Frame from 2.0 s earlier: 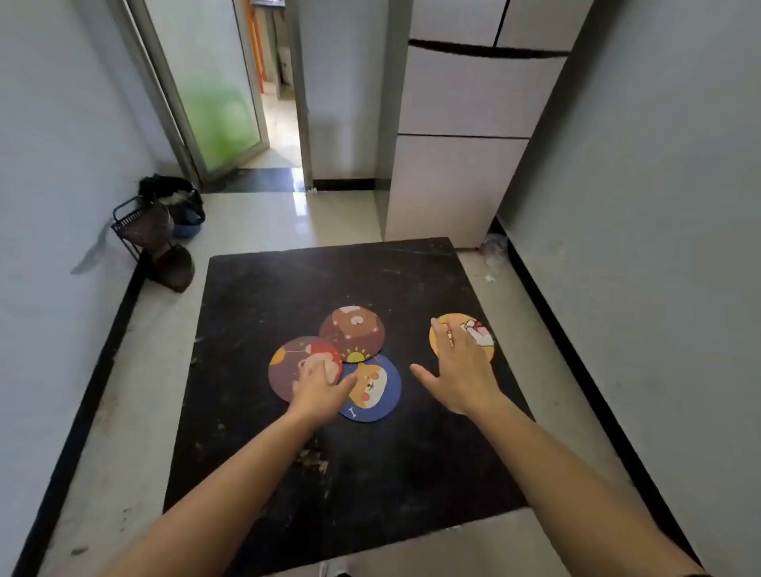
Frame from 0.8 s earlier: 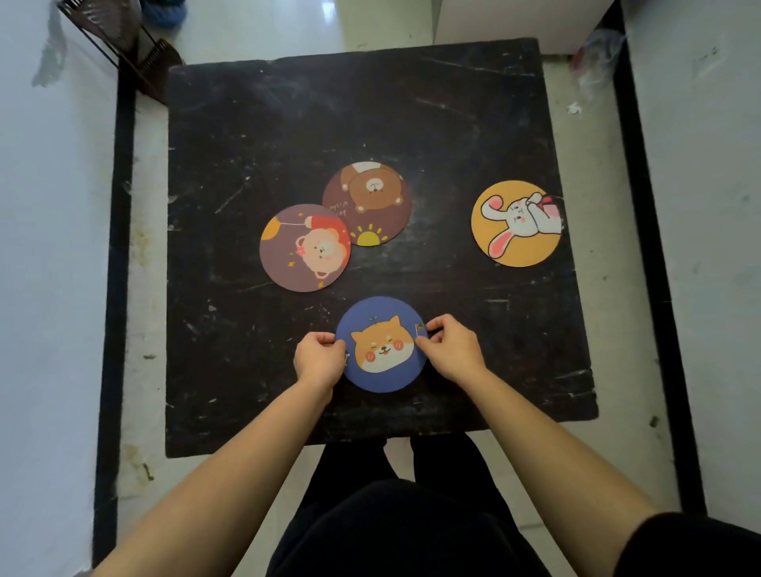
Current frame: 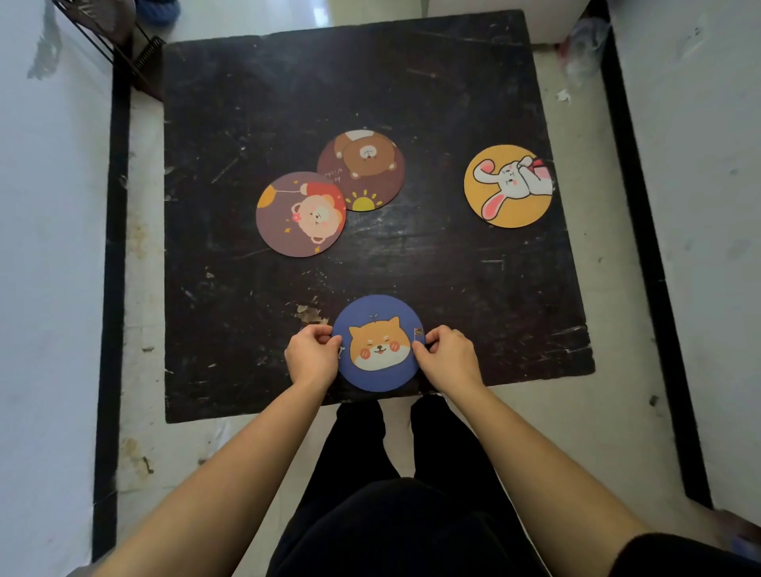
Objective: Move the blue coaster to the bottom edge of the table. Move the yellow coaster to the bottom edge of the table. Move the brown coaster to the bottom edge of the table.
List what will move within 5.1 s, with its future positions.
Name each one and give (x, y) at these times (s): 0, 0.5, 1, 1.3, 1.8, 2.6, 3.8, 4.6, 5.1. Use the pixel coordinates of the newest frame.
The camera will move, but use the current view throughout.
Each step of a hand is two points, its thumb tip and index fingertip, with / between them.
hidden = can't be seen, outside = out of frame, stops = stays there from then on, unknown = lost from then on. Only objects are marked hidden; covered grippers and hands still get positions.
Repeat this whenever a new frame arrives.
left hand: (336, 336)/(326, 329) (336, 278)/(319, 264) outside outside outside (517, 124)/(462, 155) (526, 211)/(507, 230) outside outside
right hand: (416, 341)/(427, 343) (440, 299)/(459, 289) (652, 37)/outside outside outside (584, 11)/outside (523, 147)/(504, 157) outside outside

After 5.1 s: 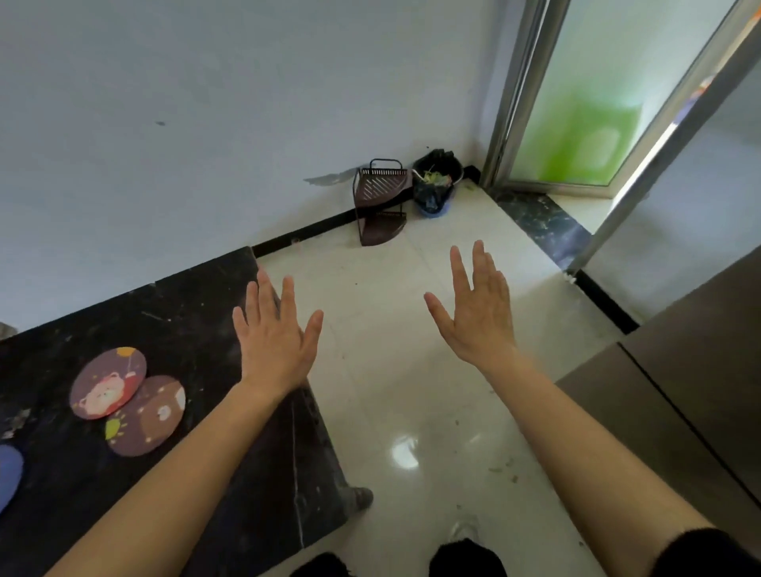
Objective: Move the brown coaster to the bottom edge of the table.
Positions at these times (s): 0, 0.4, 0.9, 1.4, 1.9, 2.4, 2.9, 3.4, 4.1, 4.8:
brown coaster with bear and sun: (145, 415) (145, 415) (145, 415) (145, 415) (145, 415) (148, 414) (163, 396) (220, 381) (251, 366) (253, 366)
left hand: (315, 311)/(283, 277) (302, 259)/(264, 240) (215, 255)/(178, 258) (156, 339)/(132, 376) (156, 416)/(160, 453) (157, 431)/(143, 463) (181, 414)/(190, 441) (238, 403)/(229, 410) (267, 389)/(264, 397) outside
right hand: (433, 294)/(460, 250) (381, 222)/(390, 182) (245, 210)/(236, 181) (157, 276)/(136, 269) (154, 349)/(153, 355) (158, 377)/(149, 384) (154, 359)/(165, 372) (226, 350)/(236, 345) (254, 337)/(257, 330) outside

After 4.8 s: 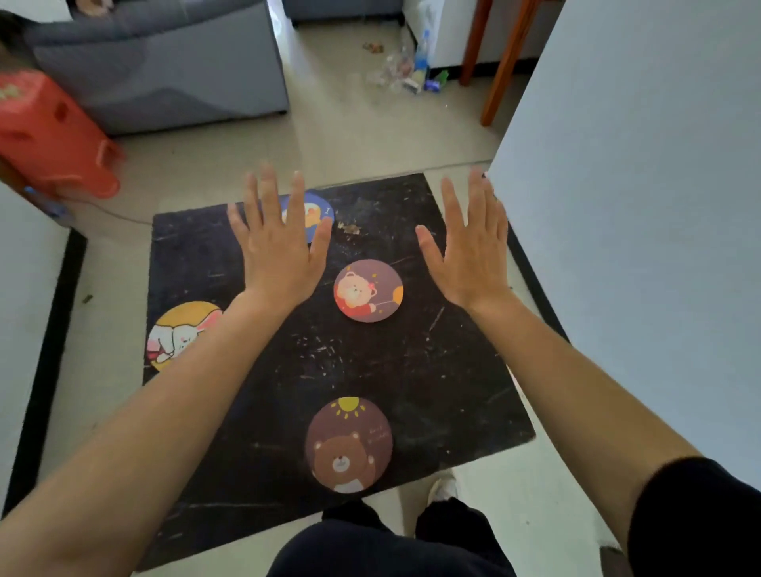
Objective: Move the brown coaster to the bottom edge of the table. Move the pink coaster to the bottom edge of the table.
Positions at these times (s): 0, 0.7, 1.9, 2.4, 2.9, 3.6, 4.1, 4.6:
pink coaster with bear and balloon: (369, 290) (369, 290) (369, 290) (369, 290) (394, 289) (423, 293) (441, 286) (444, 285)
left hand: (324, 220)/(295, 179) (538, 215)/(503, 181) (374, 268)/(341, 293) (375, 299)/(365, 330) (397, 307)/(383, 338) (437, 313)/(438, 319) (457, 312)/(459, 318) (447, 307)/(445, 322)
right hand: (421, 225)/(448, 181) (596, 210)/(615, 164) (383, 204)/(356, 176) (366, 259)/(340, 248) (381, 262)/(372, 267) (411, 269)/(398, 277) (423, 266)/(412, 268) (419, 260)/(401, 261)

